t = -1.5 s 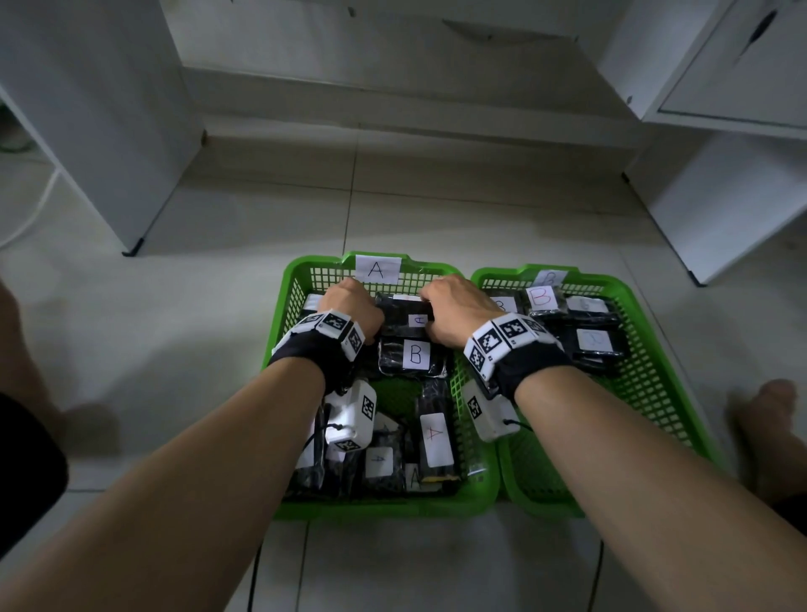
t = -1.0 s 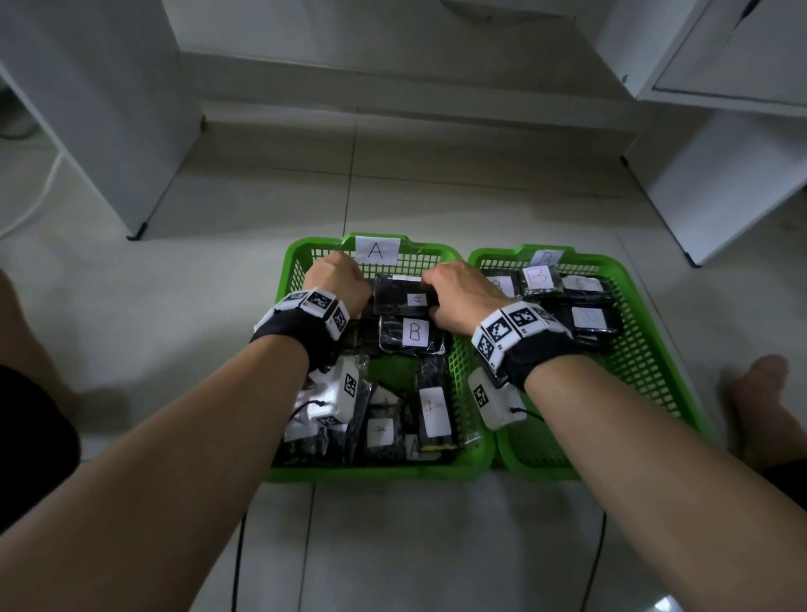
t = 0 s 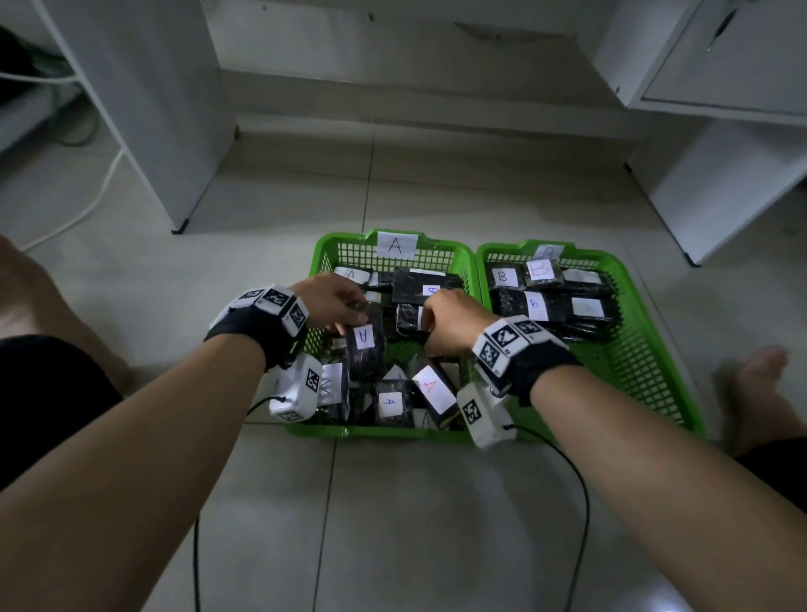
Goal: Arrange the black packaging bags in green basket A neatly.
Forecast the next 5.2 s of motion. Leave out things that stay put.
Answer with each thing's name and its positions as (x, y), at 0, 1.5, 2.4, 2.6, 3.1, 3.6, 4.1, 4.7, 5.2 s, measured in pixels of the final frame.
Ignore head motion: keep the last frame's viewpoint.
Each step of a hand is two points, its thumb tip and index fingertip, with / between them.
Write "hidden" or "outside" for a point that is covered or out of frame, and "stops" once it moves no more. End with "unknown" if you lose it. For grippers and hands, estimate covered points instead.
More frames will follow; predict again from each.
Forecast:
black bag with blue A label: (366, 341) (353, 255) (368, 267) stops
long black bag with red A label: (432, 386) (425, 259) (407, 261) (422, 266) stops
small black bag with thin A label: hidden (398, 375) (398, 375) (398, 375) (394, 374) (393, 317) (368, 277) (382, 282) (370, 298)
left hand: (363, 317)/(363, 313) (335, 257)/(330, 235) (349, 267)/(360, 259) (351, 274)/(366, 272) (338, 367)/(345, 346) (378, 305)/(379, 299) (357, 282)/(362, 266) (338, 306)/(357, 297) (340, 312)/(356, 300)
right hand: (429, 359)/(432, 340) (427, 281)/(426, 261) (422, 283)/(422, 277) (412, 308)/(409, 307) (397, 379)/(400, 358) (396, 314)/(394, 293) (373, 296)/(372, 263) (400, 297)/(383, 282) (372, 304)/(368, 295)

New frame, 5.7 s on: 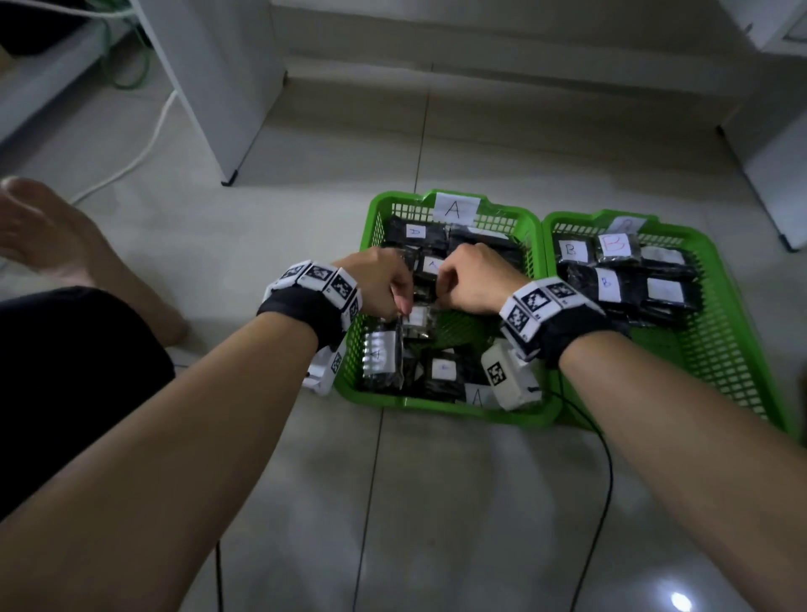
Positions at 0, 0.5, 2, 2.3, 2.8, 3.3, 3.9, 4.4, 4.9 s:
black bag with large A label: (381, 355) (430, 283) (446, 252) (442, 232) (431, 237) (432, 231) (417, 227) stops
left hand: (392, 314)/(412, 310) (421, 264)/(412, 257) (446, 230)/(440, 257) (415, 225)/(408, 216) (409, 248)/(421, 214) (407, 232)/(412, 217) (396, 325)/(401, 306) (394, 336)/(400, 312) (392, 315)/(402, 310)
right hand: (446, 302)/(440, 298) (456, 298)/(464, 287) (436, 280)/(466, 245) (432, 268)/(452, 225) (458, 266)/(468, 233) (463, 273)/(472, 259) (452, 368)/(459, 351) (436, 345)/(443, 313) (446, 390)/(451, 352)

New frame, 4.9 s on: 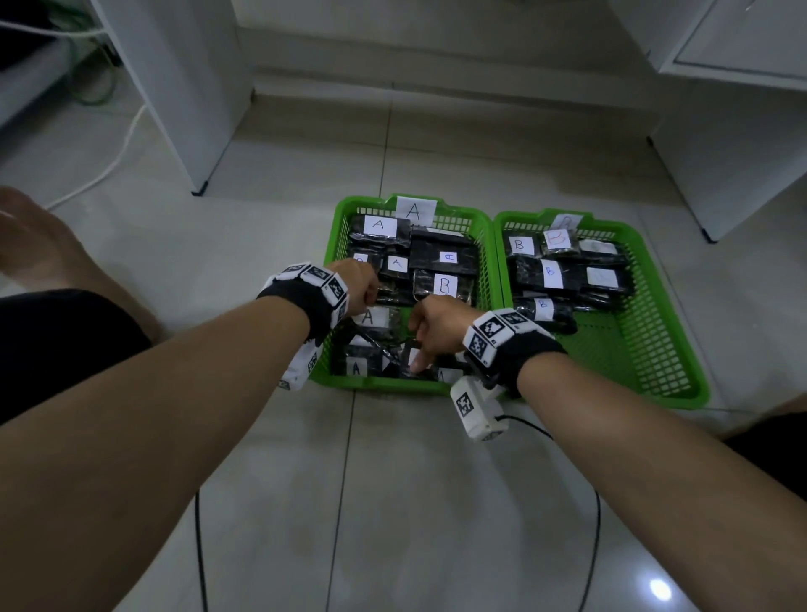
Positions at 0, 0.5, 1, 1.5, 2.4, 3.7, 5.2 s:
wide black bag with small label: (444, 257) (444, 257) (444, 257) (444, 257) (471, 240) hidden hidden
brownish bag with A label: (373, 318) (379, 321) (394, 251) (447, 228) hidden (448, 223) (448, 223)
small black bag with blue A label: (414, 360) (414, 360) (414, 360) (414, 360) (414, 360) (414, 360) (414, 253)
black bag with red A label: (362, 342) (362, 342) (362, 342) (362, 342) (362, 342) (362, 342) (355, 221)
left hand: (360, 307)/(369, 302) (368, 319)/(373, 303) (395, 239)/(398, 226) (439, 247)/(446, 212) (460, 225)/(459, 219) (366, 268)/(366, 244) (330, 212)/(338, 212)
right hand: (411, 371)/(415, 338) (423, 316)/(424, 312) (414, 283)/(445, 276) (453, 252)/(462, 230) (473, 240)/(482, 227) (408, 302)/(410, 289) (436, 258)/(421, 238)

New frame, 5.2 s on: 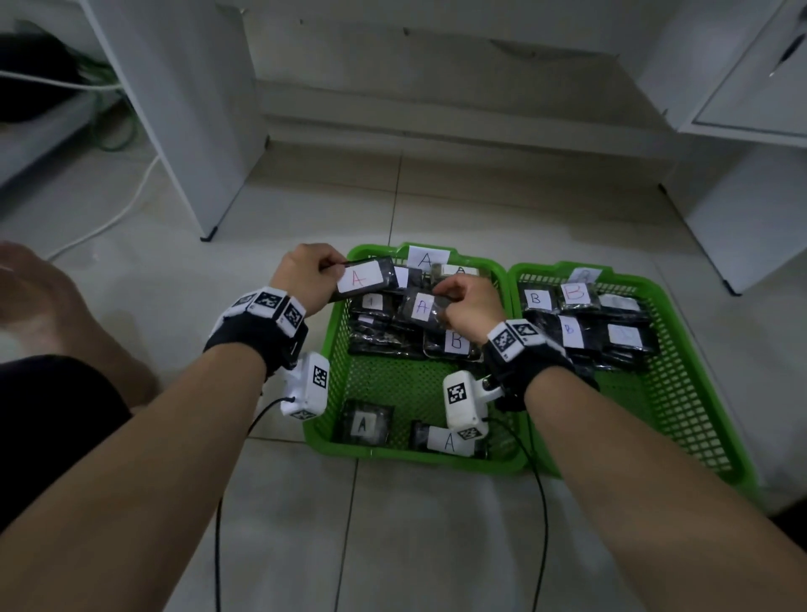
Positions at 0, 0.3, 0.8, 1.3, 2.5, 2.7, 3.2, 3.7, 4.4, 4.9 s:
black bag with red A label: (363, 276) (368, 284) (380, 283) (462, 319) (456, 336) stops
long black bag with wide A label: (446, 440) (446, 440) (446, 440) (446, 440) (446, 440) (446, 440) (419, 388) (391, 333) (389, 283) (398, 269)
narrow black bag with faint label: (474, 406) (474, 406) (474, 406) (474, 406) (474, 406) (474, 406) (474, 406) (474, 406) (467, 415) (443, 379)
left hand: (337, 266)/(346, 266) (345, 275)/(352, 272) (365, 270)/(369, 268) (426, 300)/(437, 299) (418, 384)/(429, 386) (433, 437)/(436, 426) (415, 436)/(416, 437) (363, 328)/(360, 336) (388, 302)/(378, 279) (396, 280)/(395, 251)
right hand: (447, 314)/(432, 293) (411, 335)/(423, 308) (421, 320)/(430, 283) (472, 344)/(471, 315) (476, 388)/(474, 371) (476, 397)/(472, 384) (487, 357)/(488, 360) (466, 387)/(458, 377) (459, 417)/(458, 406) (435, 401)/(431, 386)

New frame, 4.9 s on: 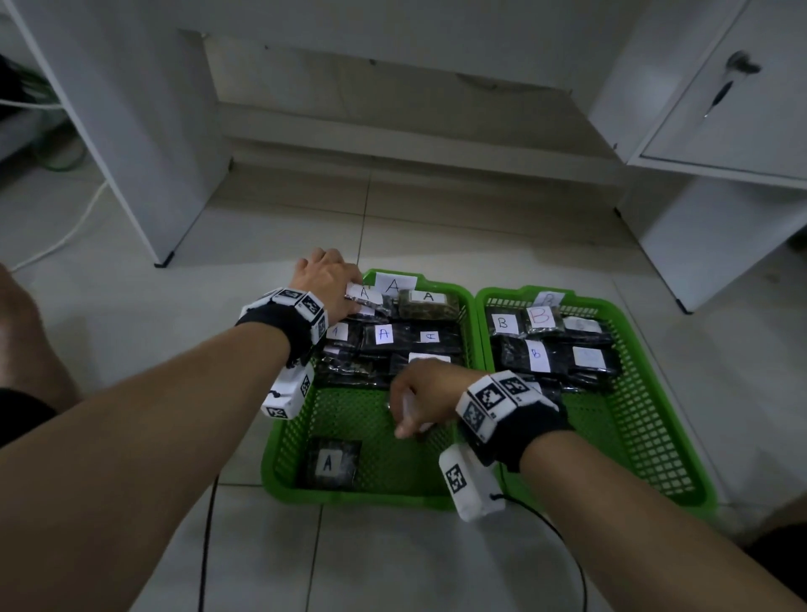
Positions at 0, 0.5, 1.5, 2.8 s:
narrow black bag with faint label: (411, 410) (439, 326) (427, 330) hidden
small square black bag with A label: (330, 463) (330, 463) (345, 444) (373, 330)
left hand: (362, 308)/(361, 278) (353, 305)/(362, 307) (348, 429)/(350, 413) (346, 341)/(356, 312)
right hand: (403, 435)/(399, 419) (446, 352)/(441, 322) (443, 346)/(432, 327) (382, 350)/(390, 326)

